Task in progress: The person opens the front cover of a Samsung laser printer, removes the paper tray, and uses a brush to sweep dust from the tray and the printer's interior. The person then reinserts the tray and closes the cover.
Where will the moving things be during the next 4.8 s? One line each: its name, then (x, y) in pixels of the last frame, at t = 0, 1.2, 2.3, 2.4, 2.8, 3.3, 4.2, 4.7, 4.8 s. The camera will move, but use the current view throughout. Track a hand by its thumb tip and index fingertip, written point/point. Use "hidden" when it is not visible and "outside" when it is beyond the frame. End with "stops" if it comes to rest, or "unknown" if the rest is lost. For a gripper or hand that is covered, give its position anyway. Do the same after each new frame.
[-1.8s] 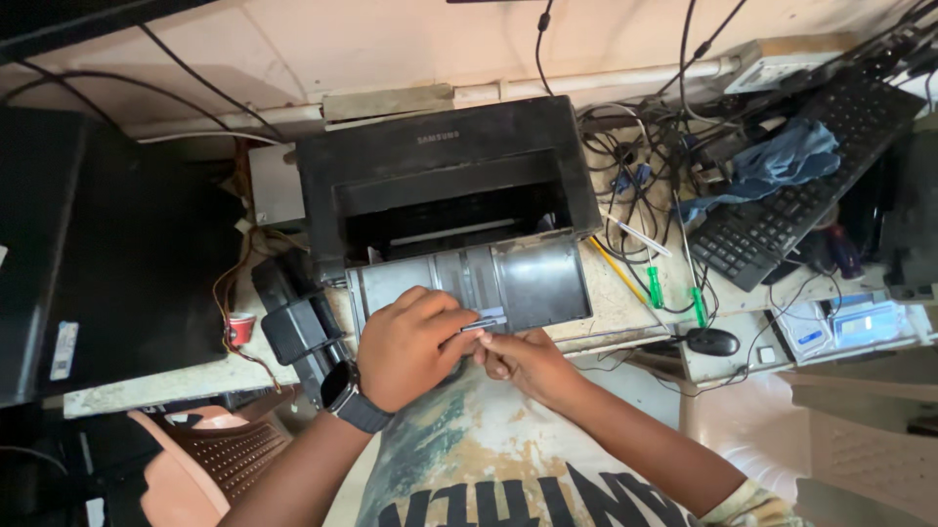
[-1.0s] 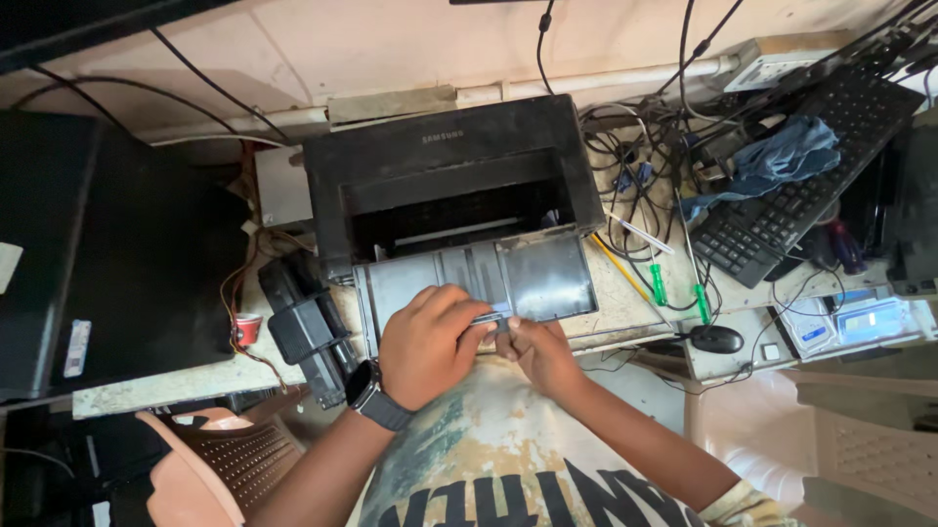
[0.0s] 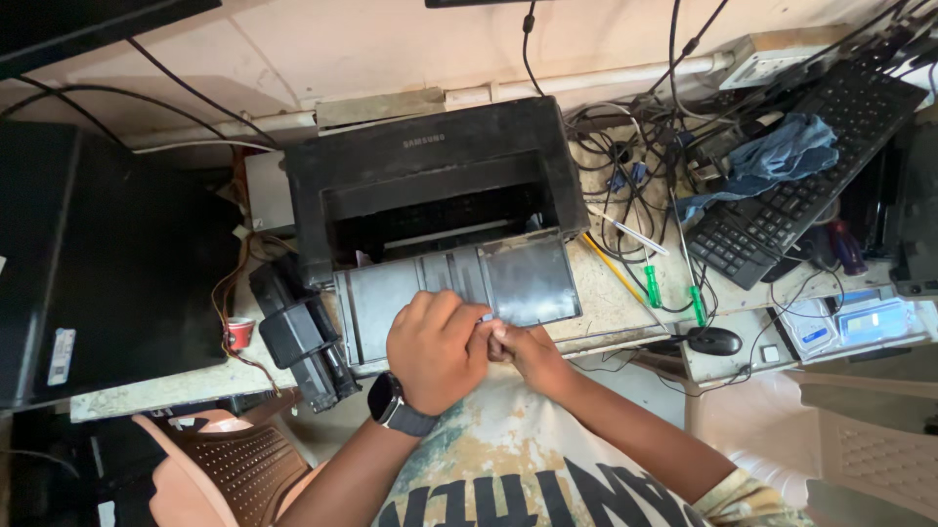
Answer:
dark grey printer paper tray: (459, 296) (458, 286) (467, 298) (470, 299) (468, 299) (447, 295) (478, 250) (476, 268) (478, 270)
white toothbrush: (627, 231) (627, 231) (580, 264) (568, 286) (572, 272) (578, 285) (563, 293) (675, 258) (641, 260)
left hand: (489, 321)/(485, 315) (491, 373)/(486, 363) (436, 340)/(473, 356) (439, 341)/(476, 355) (439, 343)/(474, 356) (446, 340)/(472, 351) (488, 251)/(503, 265) (473, 299)/(493, 308) (473, 302)/(492, 311)
right hand: (500, 328)/(500, 355) (618, 246)/(630, 235) (589, 275)/(613, 276) (589, 289)/(613, 287) (597, 293)/(609, 288) (585, 307)/(592, 310) (562, 294)/(582, 297) (655, 258)/(665, 252) (640, 263)/(642, 252)

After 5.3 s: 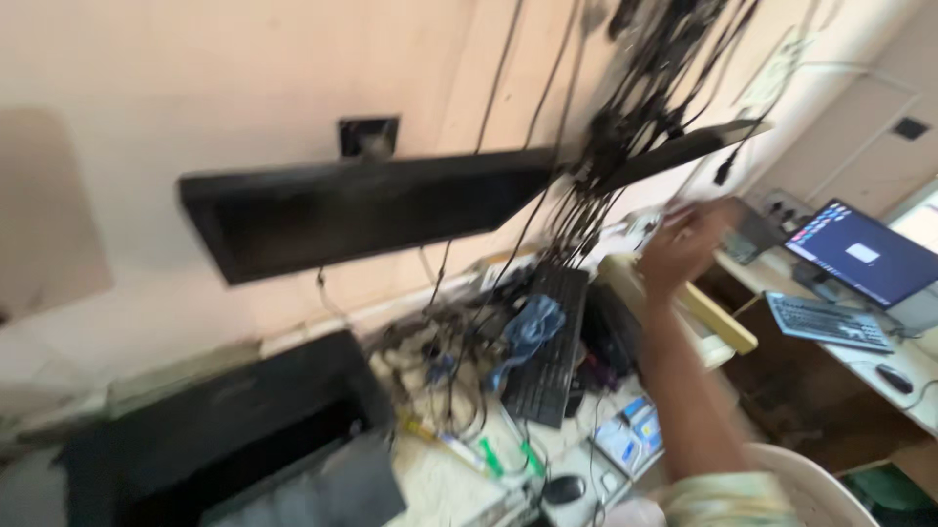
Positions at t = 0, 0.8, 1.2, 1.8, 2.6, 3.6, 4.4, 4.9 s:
yellow and red paintbrush: hidden hidden hidden (391, 520) outside (302, 478) outside outside
right hand: (684, 205)/(706, 201) (497, 252)/(507, 245) (471, 357)/(493, 345) (413, 501)/(453, 476) outside (301, 517)/(322, 488) outside outside

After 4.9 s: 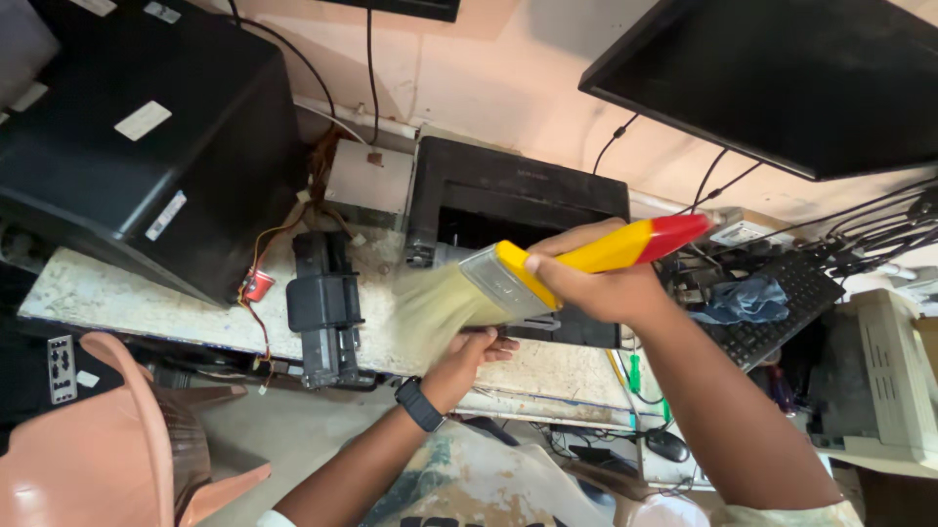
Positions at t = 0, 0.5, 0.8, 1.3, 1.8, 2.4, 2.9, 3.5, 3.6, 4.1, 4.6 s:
dark grey printer paper tray: (550, 319) (521, 301) (519, 301) (509, 302) (506, 303) (523, 305) (524, 313) (521, 312) stops
yellow and red paintbrush: (548, 269) (698, 270) (663, 262) (651, 237) (670, 258) (800, 302) (779, 304) (678, 349) (655, 358) (727, 305) (813, 313)
left hand: (490, 332)/(505, 337) (485, 331)/(495, 343) (486, 334)/(500, 340) (487, 338)/(500, 347) (488, 334)/(502, 343) (492, 335)/(507, 352) (493, 341)/(506, 363) (491, 340)/(505, 357) (490, 341)/(506, 357) (489, 342)/(505, 354) (484, 344)/(500, 362)
right hand: (541, 253)/(540, 249) (653, 274)/(661, 266) (633, 284)/(636, 282) (624, 237)/(630, 232) (638, 241)/(625, 226) (737, 294)/(731, 259) (705, 307)/(712, 273) (653, 358)/(668, 338) (646, 369)/(659, 350) (668, 323)/(670, 301) (775, 309)/(775, 304)

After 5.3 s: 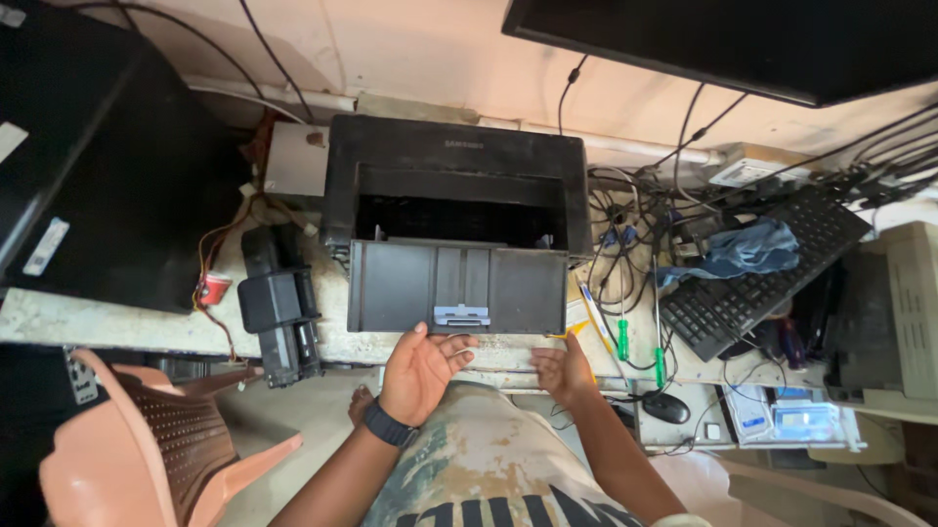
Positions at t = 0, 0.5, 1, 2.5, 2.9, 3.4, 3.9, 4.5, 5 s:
left hand: (422, 324)/(448, 334) (424, 334)/(436, 327) (421, 316)/(440, 324) (428, 313)/(437, 324) (429, 315)/(440, 329) (423, 317)/(443, 329) (430, 328)/(426, 350) (438, 330)/(438, 357) (435, 334)/(434, 361)
right hand: (575, 331)/(542, 349) (470, 333)/(478, 310) (448, 317)/(456, 304) (471, 319)/(488, 298) (469, 315)/(488, 304) (453, 323)/(467, 302) (454, 315)/(463, 304) (433, 320)/(445, 296) (433, 313)/(449, 301)

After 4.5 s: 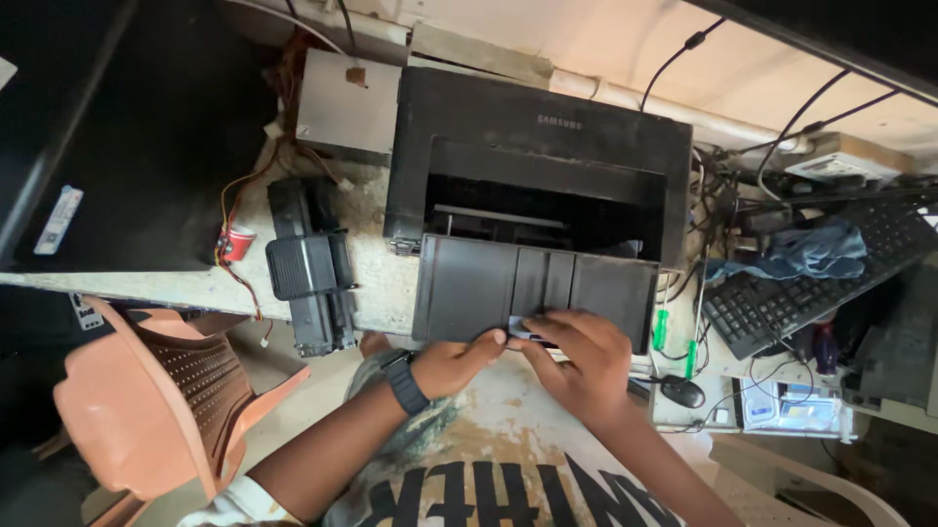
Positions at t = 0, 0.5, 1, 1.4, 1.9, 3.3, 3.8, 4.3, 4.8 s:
light blue paper guide: (526, 328) (529, 328) (536, 333) (535, 329) (532, 339) (540, 350) (547, 339) (544, 337) (542, 349)
left hand: (500, 334)/(494, 357) (498, 339)/(491, 364) (494, 336)/(490, 359) (502, 335)/(508, 340) (516, 329)/(522, 330) (519, 325)/(518, 350) (521, 324)/(520, 348) (518, 325)/(519, 346) (494, 321)/(506, 322)
right hand: (515, 346)/(534, 323) (513, 336)/(535, 327) (547, 348)/(555, 328) (543, 340)/(556, 334) (550, 351)/(555, 335) (542, 350)/(564, 349) (560, 355)/(590, 341) (558, 353)/(588, 333) (535, 364)/(560, 349)

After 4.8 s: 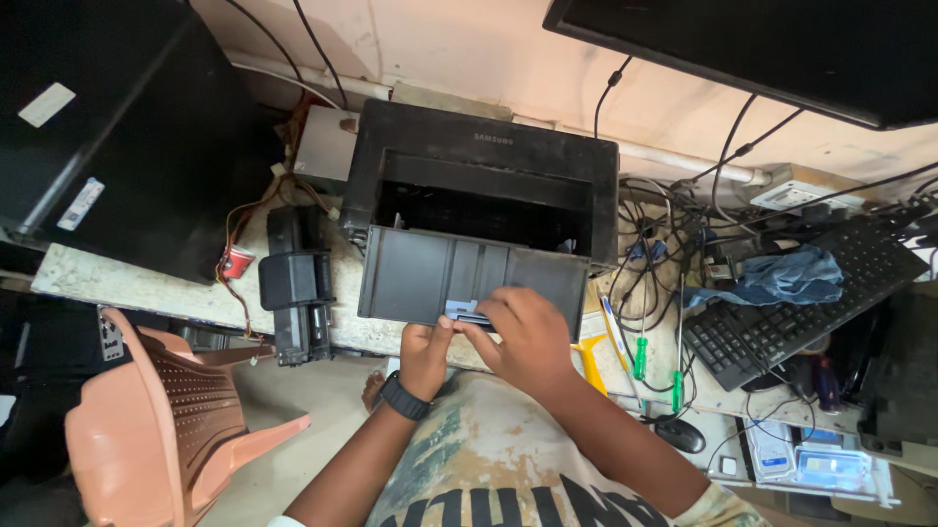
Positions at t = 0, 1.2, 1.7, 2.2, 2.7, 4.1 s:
light blue paper guide: (469, 312) (450, 304) (452, 303) (461, 308) (464, 307) (469, 309)
left hand: (448, 316)/(462, 322) (431, 313)/(447, 332) (432, 313)/(437, 338) (439, 318)/(439, 334) (443, 324)/(448, 334) (454, 325)/(458, 320)
right hand: (464, 328)/(484, 310) (430, 308)/(451, 300) (430, 307)/(456, 295) (472, 324)/(483, 305) (472, 318)/(484, 306) (483, 314)/(510, 342)

